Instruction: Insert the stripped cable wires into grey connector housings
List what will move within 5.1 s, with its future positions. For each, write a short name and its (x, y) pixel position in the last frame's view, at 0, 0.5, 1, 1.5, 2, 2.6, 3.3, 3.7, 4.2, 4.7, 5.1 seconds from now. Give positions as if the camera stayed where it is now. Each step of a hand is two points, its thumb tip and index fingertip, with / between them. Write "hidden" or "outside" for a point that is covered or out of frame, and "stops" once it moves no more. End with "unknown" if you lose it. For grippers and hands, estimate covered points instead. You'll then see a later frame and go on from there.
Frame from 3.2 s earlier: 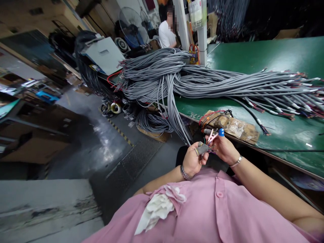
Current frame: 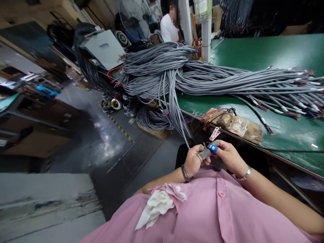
left hand: (210, 151)/(208, 157) (211, 147)/(208, 152) (212, 146)/(210, 150) (210, 148)/(207, 153) (208, 143)/(206, 149) (207, 143)/(206, 149) (208, 143)/(206, 149) (209, 144)/(207, 148) (212, 152)/(209, 156) (211, 148)/(211, 155) (215, 160)/(213, 165)
right hand: (210, 147)/(211, 150) (220, 133)/(213, 139) (222, 127)/(213, 134) (225, 127)/(215, 135) (222, 128)/(213, 133) (221, 130)/(215, 136) (222, 130)/(215, 138) (222, 127)/(213, 132) (212, 147)/(212, 149) (216, 152)/(216, 151) (218, 143)/(219, 145)

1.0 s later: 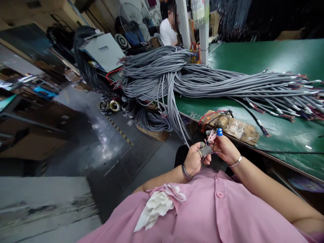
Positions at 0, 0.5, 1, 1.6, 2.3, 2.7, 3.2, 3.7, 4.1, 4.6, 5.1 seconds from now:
left hand: (210, 148)/(208, 152) (207, 149)/(205, 155) (206, 145)/(204, 151) (205, 145)/(204, 151) (205, 145)/(204, 150) (207, 146)/(205, 150) (210, 154)/(207, 158) (209, 150)/(209, 156) (213, 162)/(211, 166) (212, 158)/(212, 165) (201, 151)/(203, 156)
right hand: (220, 129)/(210, 136) (222, 129)/(212, 137) (219, 130)/(211, 135) (219, 132)/(212, 138) (220, 132)/(213, 139) (220, 129)/(211, 134) (209, 149)/(209, 151) (213, 153)/(213, 153) (215, 145)/(216, 146) (209, 152)/(211, 155) (209, 151)/(211, 154)

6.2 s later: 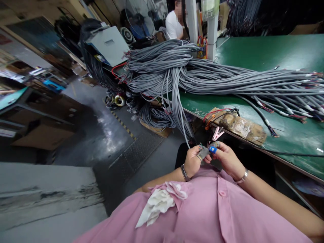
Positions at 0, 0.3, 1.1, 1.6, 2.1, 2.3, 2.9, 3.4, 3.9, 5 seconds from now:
left hand: (208, 150)/(209, 157) (206, 148)/(208, 154) (213, 153)/(210, 158) (208, 150)/(208, 155) (209, 150)/(208, 155) (208, 149)/(208, 153) (212, 144)/(212, 148) (212, 144)/(211, 149) (211, 148)/(210, 153) (208, 145)/(208, 150)
right hand: (211, 149)/(212, 151) (212, 149)/(214, 151) (211, 150)/(213, 152) (212, 149)/(214, 151) (211, 147)/(213, 151) (211, 147)/(214, 151) (226, 131)/(217, 139) (225, 129)/(217, 133) (226, 130)/(217, 134) (222, 130)/(217, 134)

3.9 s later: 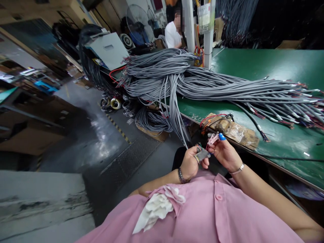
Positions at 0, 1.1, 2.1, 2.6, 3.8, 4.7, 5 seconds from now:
left hand: (207, 152)/(206, 157) (204, 149)/(204, 154) (203, 148)/(203, 154) (205, 146)/(205, 152) (205, 149)/(205, 152) (202, 151)/(203, 154) (202, 149)/(202, 149)

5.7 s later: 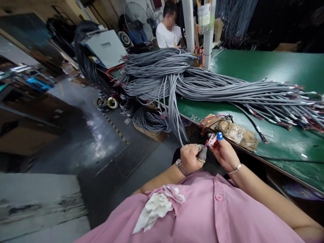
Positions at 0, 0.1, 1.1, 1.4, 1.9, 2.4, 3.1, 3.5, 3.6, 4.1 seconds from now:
grey cable with stripped coloured wires: (181, 140) (180, 140) (186, 146) stops
left hand: (203, 151)/(203, 151) (203, 152)/(203, 153) (212, 169)/(217, 165) (215, 173)/(218, 172) (202, 169)/(203, 171) (191, 135)/(194, 131) (206, 118)/(206, 110) (207, 120)/(206, 111) stops
right hand: (219, 134)/(213, 137) (219, 134)/(213, 137) (228, 162)/(229, 165) (233, 171)/(231, 172) (246, 172)/(241, 166) (275, 159)/(274, 150) (275, 149)/(271, 143) (275, 149)/(272, 140) stops

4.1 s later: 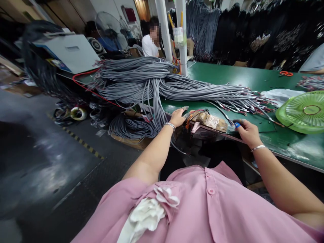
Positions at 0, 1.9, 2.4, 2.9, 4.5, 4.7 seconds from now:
bunch of grey cables: hidden (185, 92) (183, 88) (190, 94) (156, 117) (157, 118)
left hand: (188, 115)/(188, 108) (181, 96)/(181, 87) (181, 90)/(179, 89) (186, 102)/(185, 97) (178, 151)/(175, 156) (183, 146)/(181, 152)

